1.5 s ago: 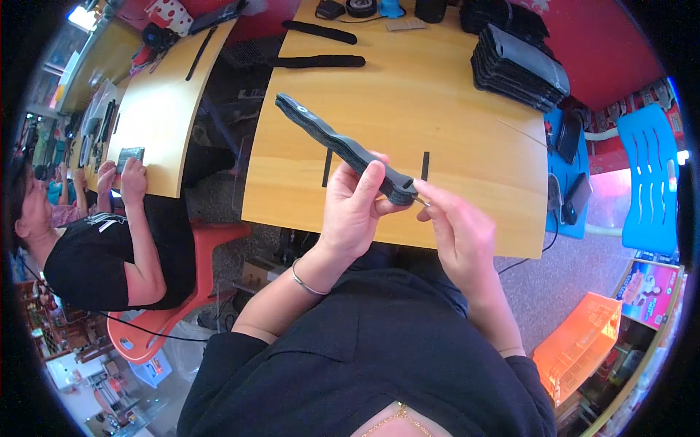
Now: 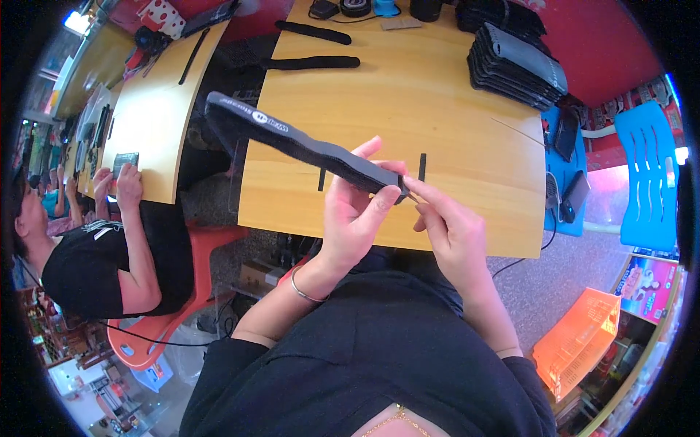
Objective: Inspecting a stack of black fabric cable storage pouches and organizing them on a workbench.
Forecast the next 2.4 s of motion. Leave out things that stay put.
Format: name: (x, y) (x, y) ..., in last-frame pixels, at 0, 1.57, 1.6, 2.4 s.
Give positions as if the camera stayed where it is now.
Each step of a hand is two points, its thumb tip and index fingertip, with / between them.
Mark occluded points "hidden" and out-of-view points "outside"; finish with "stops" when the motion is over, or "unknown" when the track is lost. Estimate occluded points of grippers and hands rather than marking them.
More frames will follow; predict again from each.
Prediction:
black fabric strap with logo: (312, 151) (332, 115) (335, 115) (374, 116)
left hand: (398, 185)/(379, 138) (401, 190)/(361, 127) (401, 191)/(363, 127) (370, 210)/(384, 167)
right hand: (418, 207)/(412, 174) (410, 197)/(402, 178) (411, 197)/(403, 179) (412, 204)/(395, 189)

